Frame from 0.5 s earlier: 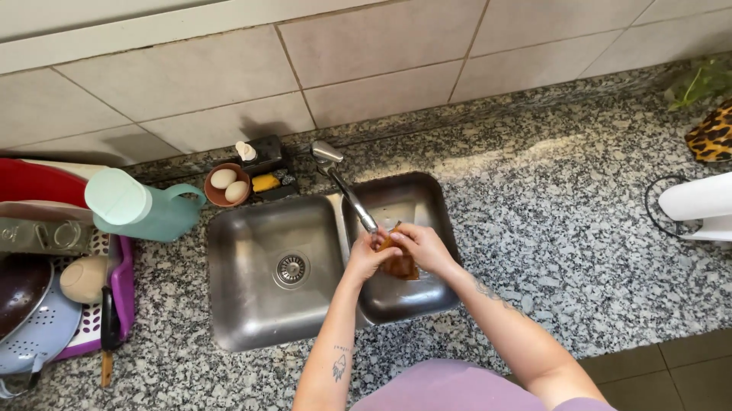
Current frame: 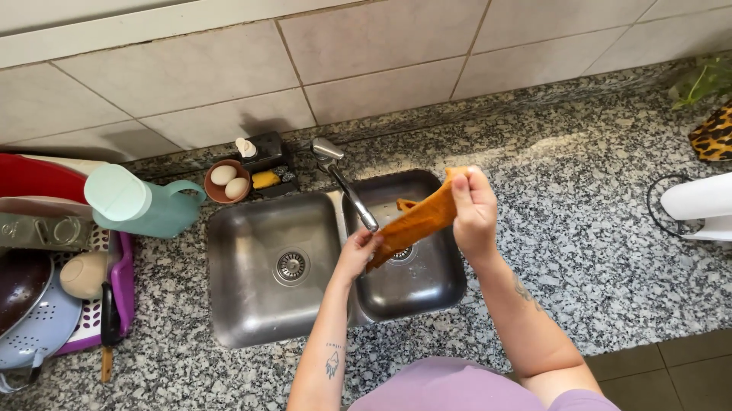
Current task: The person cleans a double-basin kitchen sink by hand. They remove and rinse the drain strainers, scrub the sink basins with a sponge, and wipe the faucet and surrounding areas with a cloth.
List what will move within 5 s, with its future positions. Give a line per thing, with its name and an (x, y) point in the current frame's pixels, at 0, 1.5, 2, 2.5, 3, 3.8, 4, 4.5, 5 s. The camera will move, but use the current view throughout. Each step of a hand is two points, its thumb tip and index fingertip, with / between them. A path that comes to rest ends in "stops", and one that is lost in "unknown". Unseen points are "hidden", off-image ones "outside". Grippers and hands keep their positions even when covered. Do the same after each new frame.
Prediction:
orange cloth: (415, 221) (385, 245) (417, 224) (379, 239) (395, 237) (397, 263) (383, 256) (405, 274) hidden
left hand: (384, 235)/(384, 234) (397, 244)/(394, 229) (391, 260)/(389, 255) (334, 201)/(336, 193) (335, 189)/(335, 153) (399, 266)/(397, 248) (363, 257)/(354, 244) (378, 280)/(395, 262) (412, 267)/(400, 264)
right hand: (463, 174)/(452, 182) (387, 245)/(382, 231) (457, 173)/(440, 179) (363, 247)/(367, 244) (392, 226)/(390, 218) (386, 286)/(381, 263) (391, 280)/(384, 268) (390, 294)/(391, 274) (408, 252)/(398, 247)

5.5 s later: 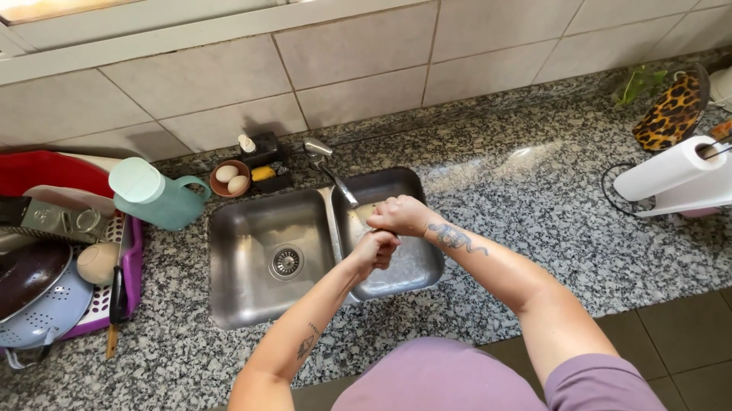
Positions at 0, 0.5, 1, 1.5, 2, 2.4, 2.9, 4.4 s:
orange cloth: hidden hidden hidden hidden hidden (387, 235) (385, 247) (366, 245)
left hand: (397, 242)/(385, 245) (368, 239)/(388, 233) (367, 226)/(369, 228) (371, 235)/(367, 238) (383, 245)/(381, 247) (405, 248)/(390, 250) (387, 237)/(390, 253) (334, 227)/(332, 216)
right hand: (376, 217)/(375, 217) (375, 277)/(387, 257) (370, 256)/(376, 245) (375, 234)/(373, 222) (379, 229)/(374, 225) (385, 225)/(384, 224) (400, 240)/(389, 220) (405, 250)/(402, 239)

